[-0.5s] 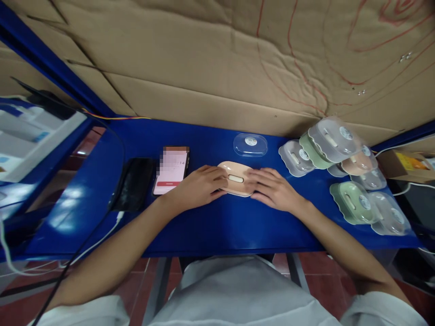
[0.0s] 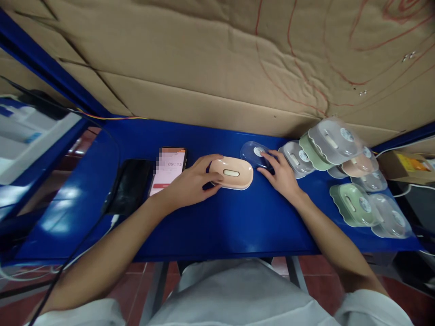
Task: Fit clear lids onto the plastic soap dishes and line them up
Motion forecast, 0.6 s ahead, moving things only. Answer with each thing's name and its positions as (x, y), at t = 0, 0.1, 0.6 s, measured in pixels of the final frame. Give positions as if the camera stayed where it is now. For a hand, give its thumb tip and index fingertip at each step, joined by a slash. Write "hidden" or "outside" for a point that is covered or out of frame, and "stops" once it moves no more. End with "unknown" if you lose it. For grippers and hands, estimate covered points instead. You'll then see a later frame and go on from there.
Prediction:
clear oval lid with sticker: (256, 153) (257, 154) (233, 168)
left hand: (219, 183)/(222, 182) (220, 182)/(224, 176) (223, 182)/(226, 160)
right hand: (261, 168)/(262, 153) (260, 170)/(261, 153) (244, 186)/(234, 170)

